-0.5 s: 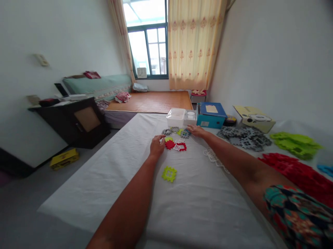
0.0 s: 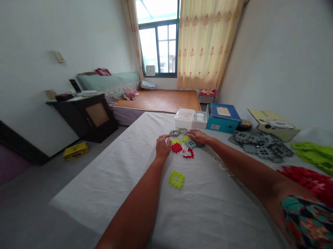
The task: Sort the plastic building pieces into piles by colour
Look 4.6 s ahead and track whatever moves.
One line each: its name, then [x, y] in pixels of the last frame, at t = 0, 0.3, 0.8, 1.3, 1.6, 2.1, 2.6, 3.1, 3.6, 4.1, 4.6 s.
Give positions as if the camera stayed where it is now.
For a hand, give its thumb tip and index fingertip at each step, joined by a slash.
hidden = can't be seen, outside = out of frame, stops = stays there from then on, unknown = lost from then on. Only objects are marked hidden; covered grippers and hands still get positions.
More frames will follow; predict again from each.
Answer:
grey square piece: [191, 144] [204, 161] [204, 161] [204, 161] [204, 161] [204, 161] [204, 161] [204, 161] [218, 160] [247, 137] hidden
grey plastic piece: [174, 133] [173, 133] [184, 155] [184, 155] [184, 155] [184, 155] [184, 155] [194, 152] [204, 148] [205, 151] [214, 154]
left hand: [169, 139]/[171, 136] [169, 138]/[171, 135] [179, 144]/[182, 142] [173, 147]/[175, 147] [171, 150]/[173, 148] [171, 150]/[172, 148] [183, 156]/[180, 149] [202, 163]/[204, 157] [206, 146]/[204, 141] [206, 151]/[206, 147] [211, 154]/[210, 150]
right hand: [188, 133]/[188, 134] [174, 132]/[173, 130] [190, 139]/[187, 135] [221, 154]/[217, 147] [219, 164]/[216, 158] [228, 164]/[224, 156] [237, 160]/[229, 154] [230, 164]/[222, 158] [226, 164]/[220, 160] [256, 135]/[251, 135] [217, 155]/[211, 153]

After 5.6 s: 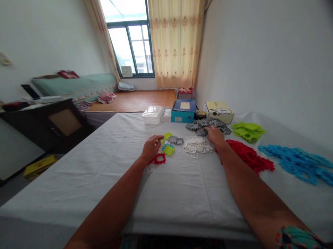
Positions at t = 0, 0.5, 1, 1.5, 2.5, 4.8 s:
grey gear piece: [180, 142] [180, 141] [180, 137] [204, 128] hidden hidden
grey gear piece: [173, 140] [173, 140] [173, 140] [173, 140] [188, 127] hidden
right hand: [210, 133]/[205, 129] [179, 144]/[178, 139] [181, 138]/[183, 141] [207, 119]/[207, 118] [195, 126]/[191, 126] unknown

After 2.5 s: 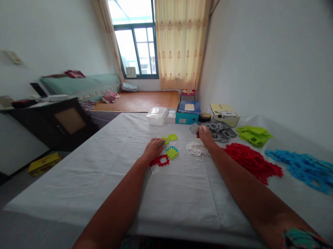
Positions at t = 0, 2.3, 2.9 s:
left hand: [162, 146]/[167, 142] [166, 143]/[170, 142] [155, 144]/[159, 142]

